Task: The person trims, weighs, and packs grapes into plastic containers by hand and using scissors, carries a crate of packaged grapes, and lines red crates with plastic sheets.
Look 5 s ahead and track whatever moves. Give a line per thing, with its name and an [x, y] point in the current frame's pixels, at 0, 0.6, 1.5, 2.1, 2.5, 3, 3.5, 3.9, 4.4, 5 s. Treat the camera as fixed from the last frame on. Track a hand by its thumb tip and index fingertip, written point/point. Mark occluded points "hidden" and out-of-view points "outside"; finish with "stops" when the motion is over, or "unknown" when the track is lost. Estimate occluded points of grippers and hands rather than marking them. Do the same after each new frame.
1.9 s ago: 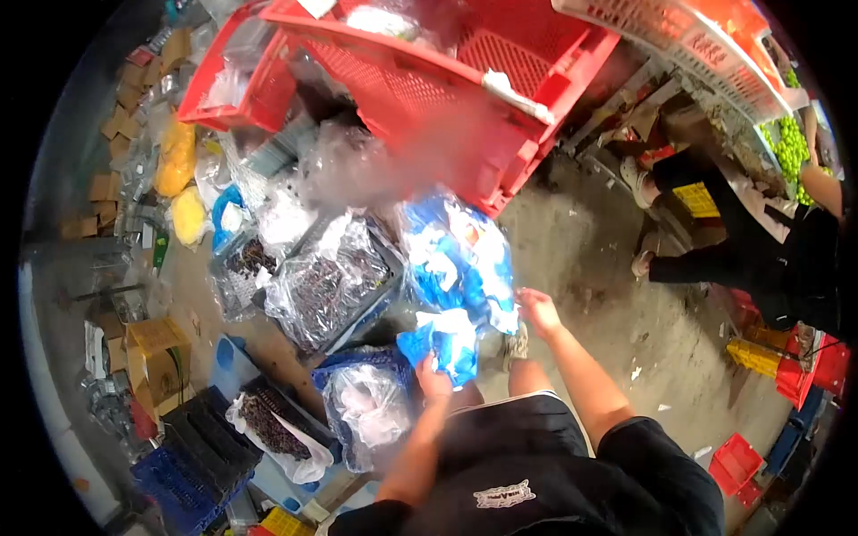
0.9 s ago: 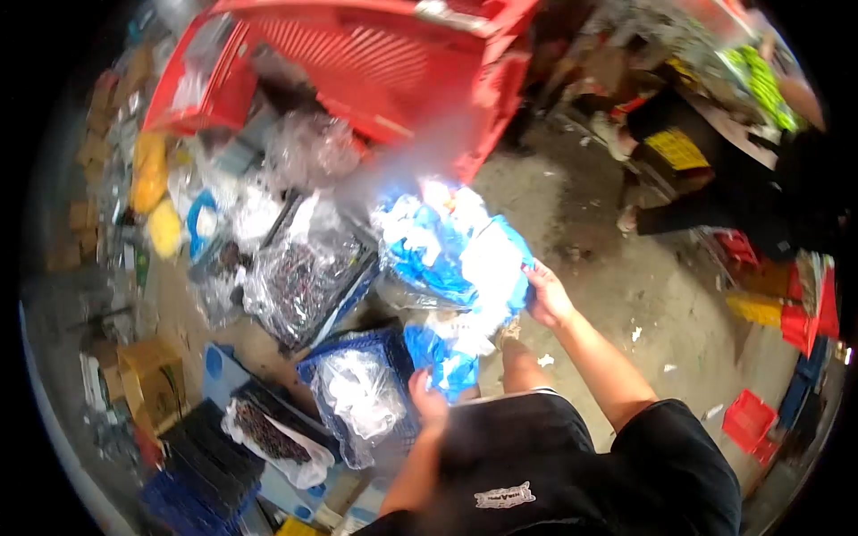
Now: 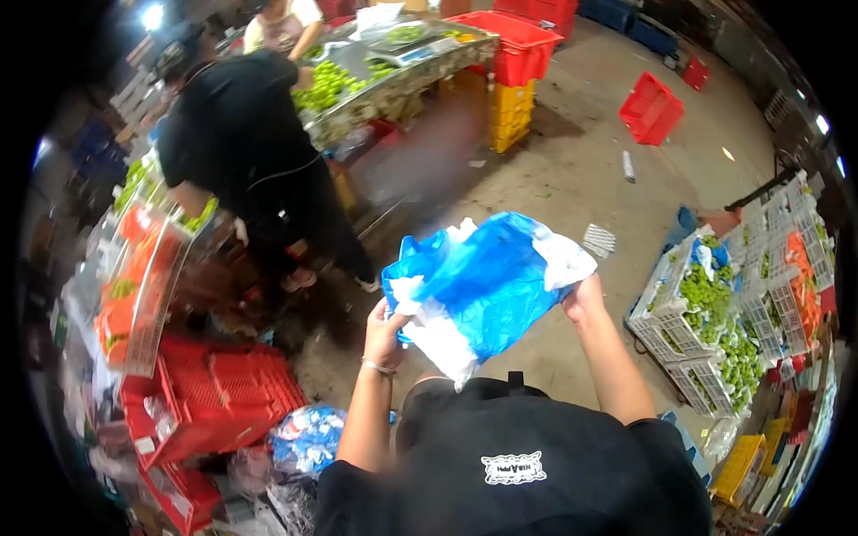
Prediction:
blue and white sheet: [493, 285] [562, 155] [537, 37] [492, 11] [494, 12] [475, 60] [484, 58] [479, 57] stops
blue and white sheet: hidden hidden hidden hidden [463, 18] [464, 20] [464, 30] [465, 31] [464, 36] [479, 24]
blue and white sheet: hidden hidden hidden hidden [449, 9] [455, 4] [452, 12] [455, 14] [453, 18] [458, 24]
left hand: [413, 309]/[410, 292] [496, 133]/[499, 130] [510, 22]/[511, 33] [495, 14]/[494, 18] [452, 18]/[451, 20] [470, 10]/[470, 13] [476, 19]/[471, 21] [483, 21]/[474, 21] [479, 23]/[474, 25] [475, 35]/[469, 34]
right hand: [571, 248]/[562, 238] [622, 127]/[617, 130] [561, 19]/[558, 22] outside [508, 12]/[507, 12] [481, 63]/[485, 66] [472, 59]/[467, 55] [477, 49]/[476, 46] [470, 53]/[465, 48] [483, 15]/[480, 16]

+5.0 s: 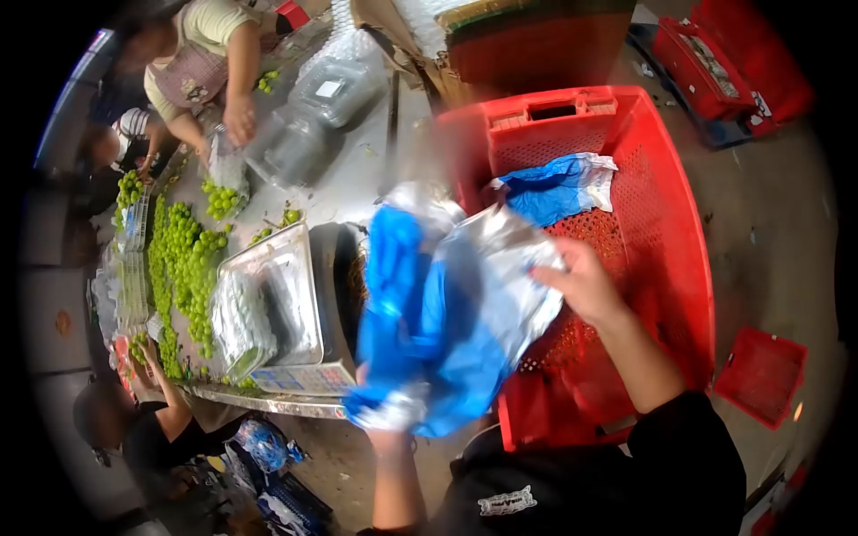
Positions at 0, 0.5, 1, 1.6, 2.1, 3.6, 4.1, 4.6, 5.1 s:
blue and white sheet: [476, 322] [535, 347] [591, 436] [526, 309] [546, 315] [564, 244] [571, 271] [554, 370] [554, 370]
blue and white sheet: [395, 295] [330, 373] [352, 395] [352, 395] [352, 395] [397, 329] [384, 363] [335, 508] [378, 513]
left hand: [406, 389]/[393, 376] [365, 451]/[279, 438] [512, 378]/[484, 345] [434, 356]/[430, 328] [473, 364]/[467, 319] [432, 383]/[394, 359] [411, 427]/[397, 377] [331, 463]/[332, 440] [319, 445]/[303, 431]
right hand: [534, 274]/[528, 259] [652, 312]/[656, 293] [700, 387]/[691, 424] [672, 329]/[670, 304] [565, 374]/[563, 338] [561, 288]/[552, 266] [546, 303]/[542, 285] [458, 419]/[445, 399] [475, 397]/[474, 392]

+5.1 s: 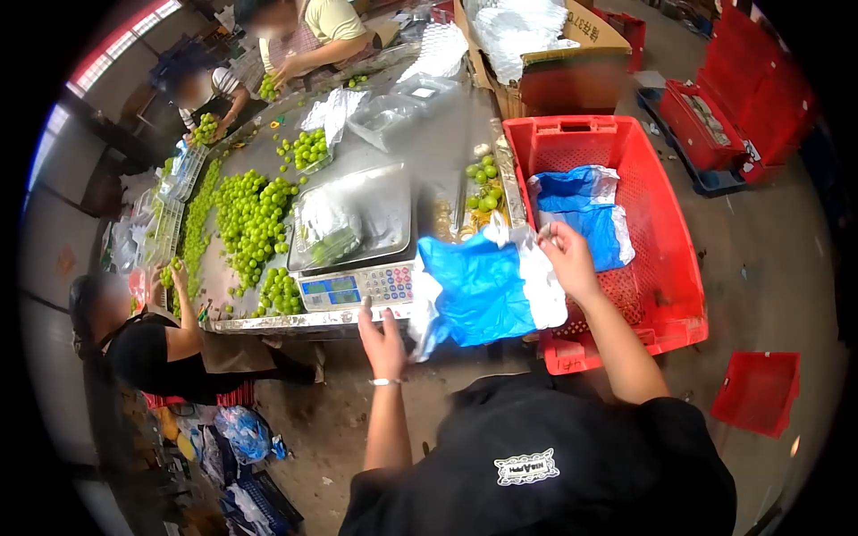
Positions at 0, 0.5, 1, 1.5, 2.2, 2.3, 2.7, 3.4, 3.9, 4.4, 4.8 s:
blue and white sheet: [483, 288] [499, 321] [477, 302] [515, 282] [601, 218] [614, 206] [633, 204] [597, 245] [592, 249] stops
left hand: [388, 311]/[373, 301] [423, 300]/[428, 302] [382, 299]/[393, 307] [438, 309]/[444, 300] [516, 223]/[519, 221] [540, 198]/[548, 199] [551, 204]/[548, 205] [583, 294]/[558, 268] [595, 287]/[601, 280] [569, 284]/[559, 265] [578, 280]/[568, 269]
right hand: [541, 244]/[540, 239] [540, 258]/[546, 247] [538, 300]/[540, 278] [591, 279]/[587, 274] [655, 221]/[646, 216] [662, 215]/[657, 211] [679, 209]/[686, 188] [631, 272]/[629, 263] [625, 274]/[628, 270] [614, 279]/[600, 261] [615, 291]/[601, 262]

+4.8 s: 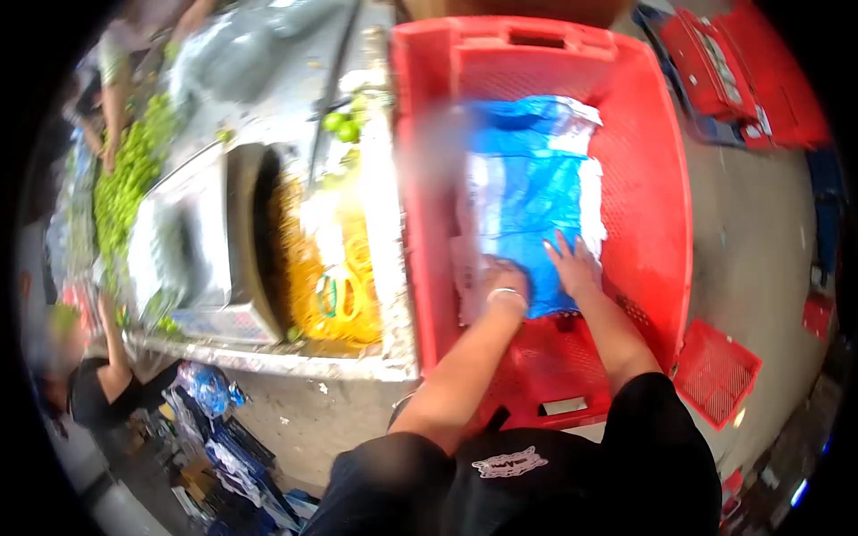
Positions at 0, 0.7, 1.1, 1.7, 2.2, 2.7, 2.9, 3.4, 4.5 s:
blue and white sheet: [531, 230] [550, 245] stops
blue and white sheet: hidden hidden hidden hidden [212, 413] [184, 441] [179, 453] [157, 452] [320, 533]
left hand: [509, 278]/[497, 256] [289, 505]/[275, 494] [249, 479]/[242, 474] [282, 481]/[288, 480] [222, 444]/[225, 448] [198, 451]/[203, 447] [183, 455]/[183, 449] [161, 458]/[159, 453] [288, 515]/[285, 473]
right hand: [564, 282]/[550, 240] [264, 415]/[257, 406] [208, 412]/[207, 406] [201, 427]/[203, 424] [218, 418]/[219, 414] [181, 435]/[182, 436] [176, 451]/[177, 452] [166, 452]/[166, 450] outside

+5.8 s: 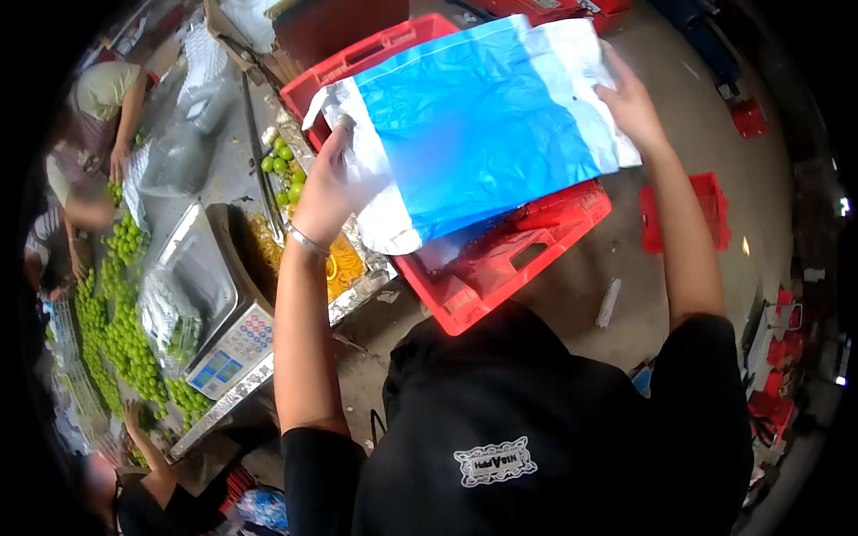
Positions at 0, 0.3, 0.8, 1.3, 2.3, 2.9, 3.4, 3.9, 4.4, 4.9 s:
blue and white sheet: [472, 131] [482, 187] [488, 234] [473, 223] [510, 208] stops
closed clear container of grapes: [172, 319] [172, 319] [172, 319] [172, 319] [172, 319] [172, 319] [153, 321] [161, 336] [316, 183] hidden
left hand: [388, 180]/[359, 121] [433, 221]/[419, 194] [497, 234]/[478, 228] [488, 245]/[455, 246] [329, 408]/[320, 390] [174, 413]/[173, 401] [146, 348]/[129, 330] [138, 350]/[129, 346] [58, 330]/[60, 301] unknown
right hand: [595, 90]/[606, 55] [529, 139]/[520, 137] [531, 205]/[529, 202] [506, 233]/[502, 220] [435, 210]/[439, 203] [169, 289]/[182, 283] [143, 323]/[144, 297] [160, 352]/[166, 314] [311, 198]/[332, 169] unknown

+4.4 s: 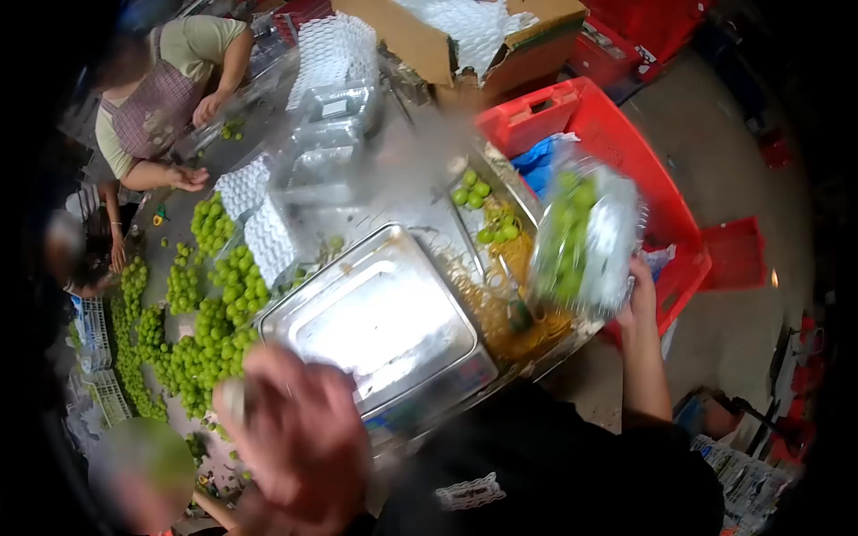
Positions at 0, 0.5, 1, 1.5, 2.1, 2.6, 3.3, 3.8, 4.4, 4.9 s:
open clear container of grapes with foam net: [255, 268] [255, 268] [255, 268] [260, 272] [326, 330] [352, 326] stops
yellow and green scissors: [520, 306] [520, 306] [520, 306] [520, 306] [520, 306] [515, 305] [453, 407] [404, 422] [394, 407] [418, 425]
small sprig of green grapes: hidden hidden hidden hidden [324, 371] [349, 368] [349, 368] [339, 373] [332, 375] [295, 395]

